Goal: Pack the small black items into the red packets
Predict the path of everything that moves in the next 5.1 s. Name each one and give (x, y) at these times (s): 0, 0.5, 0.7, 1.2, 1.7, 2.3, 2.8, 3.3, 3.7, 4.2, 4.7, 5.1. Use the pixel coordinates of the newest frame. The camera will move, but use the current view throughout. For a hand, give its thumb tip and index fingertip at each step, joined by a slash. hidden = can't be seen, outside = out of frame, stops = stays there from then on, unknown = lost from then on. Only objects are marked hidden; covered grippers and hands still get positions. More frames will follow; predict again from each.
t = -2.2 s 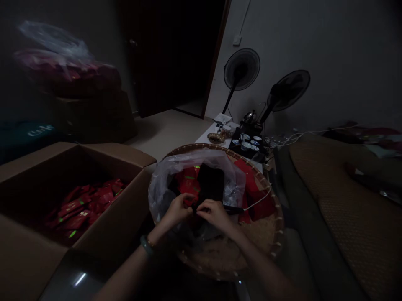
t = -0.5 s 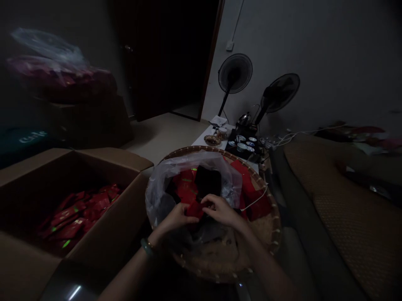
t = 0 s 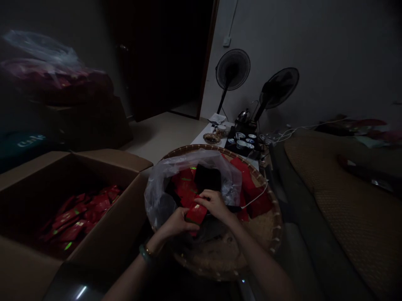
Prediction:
red packet: (196, 216) (198, 220) (197, 223) (198, 217) (198, 218) (200, 211) (202, 206) (213, 203) (217, 204) (217, 207) (216, 205) (215, 202)
black corded handheld heat sealer: (232, 209) (232, 209) (232, 209) (232, 209) (232, 209) (232, 209) (220, 208) (226, 196) (223, 195) (224, 193) (225, 194) (228, 190)
left hand: (200, 229)/(197, 223) (201, 212)/(203, 210) (200, 211)/(203, 209) (196, 206)/(196, 206) (198, 208)/(195, 212) (209, 215)/(206, 212) (210, 209)/(207, 206) (221, 209)/(217, 205) (226, 211)/(220, 208) (225, 222)/(220, 220) (222, 212)/(218, 213) (220, 212)/(216, 213)
right hand: (194, 198)/(197, 203) (192, 203)/(195, 205) (192, 203)/(196, 206) (194, 202)/(195, 202) (197, 207)/(198, 206) (208, 202)/(206, 199) (221, 217)/(217, 204) (223, 204)/(220, 191) (221, 200)/(219, 194) (221, 198)/(218, 192) (223, 201)/(219, 192) (227, 198)/(224, 189)

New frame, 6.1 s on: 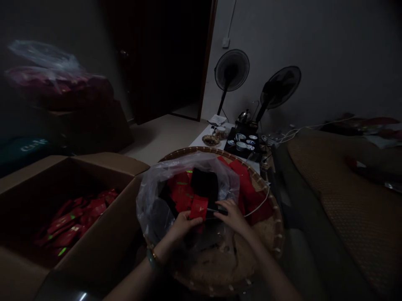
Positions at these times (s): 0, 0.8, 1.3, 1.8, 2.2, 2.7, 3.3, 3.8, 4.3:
red packet: (199, 211) (180, 231) (57, 200) hidden hidden hidden hidden hidden hidden
red packet: hidden hidden hidden (179, 204) (180, 205) (180, 206) (178, 207) (177, 208) (175, 213)
black corded handheld heat sealer: (219, 212) (215, 219) stops
left hand: (204, 219)/(203, 219) (183, 213)/(188, 222) (132, 194)/(140, 187) (172, 209)/(173, 202) (172, 210)/(173, 204) stops
right hand: (215, 213)/(214, 204) (189, 213)/(191, 220) (193, 206)/(192, 206) (182, 212)/(182, 201) (183, 212)/(182, 208) (180, 213)/(182, 206) (181, 212)/(183, 207) (184, 204)/(183, 206) (180, 210)/(177, 211)

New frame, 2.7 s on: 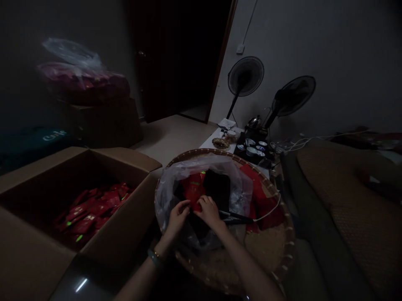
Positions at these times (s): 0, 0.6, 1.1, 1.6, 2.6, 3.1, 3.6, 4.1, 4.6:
red packet: (195, 205) (195, 205) (194, 206) (194, 210) (197, 213) (200, 215) (198, 206) (198, 205) (199, 202)
left hand: (191, 208)/(190, 202) (191, 207)/(190, 202) (191, 207)/(191, 202) (190, 206)/(194, 202) (195, 206)/(199, 198) (200, 211)/(204, 207) (194, 208)/(201, 204) stops
right hand: (195, 211)/(197, 205) (196, 210)/(197, 206) (201, 203)/(199, 205) (200, 208)/(197, 208) (202, 219)/(202, 223) (202, 223)/(196, 218) (214, 203)/(208, 193) (212, 205)/(208, 195) (215, 198)/(213, 191)

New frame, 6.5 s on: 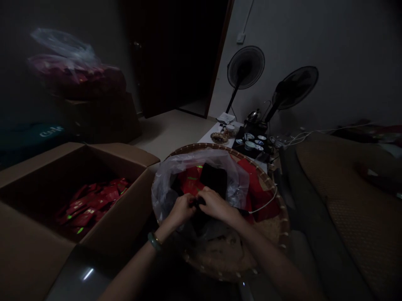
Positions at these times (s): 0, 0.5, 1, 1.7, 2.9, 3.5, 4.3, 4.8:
red packet: (195, 207) (197, 205) (196, 204) (193, 202) (203, 208) (207, 207) (206, 207) (205, 203)
black corded handheld heat sealer: (242, 213) (242, 213) (242, 213) (242, 213) (242, 213) (242, 213) (224, 208) (225, 200)
left hand: (192, 208)/(198, 203) (193, 209)/(202, 202) (193, 209)/(201, 199) (191, 208)/(197, 197) (210, 218)/(209, 214) (213, 213)/(212, 209) (214, 207)/(210, 205) (213, 205)/(209, 203)
right hand: (202, 205)/(198, 202) (202, 207)/(199, 206) (202, 210)/(199, 211) (198, 216)/(195, 210) (204, 204)/(207, 207) (213, 205)/(214, 205) (222, 216)/(218, 200) (226, 207)/(222, 194)

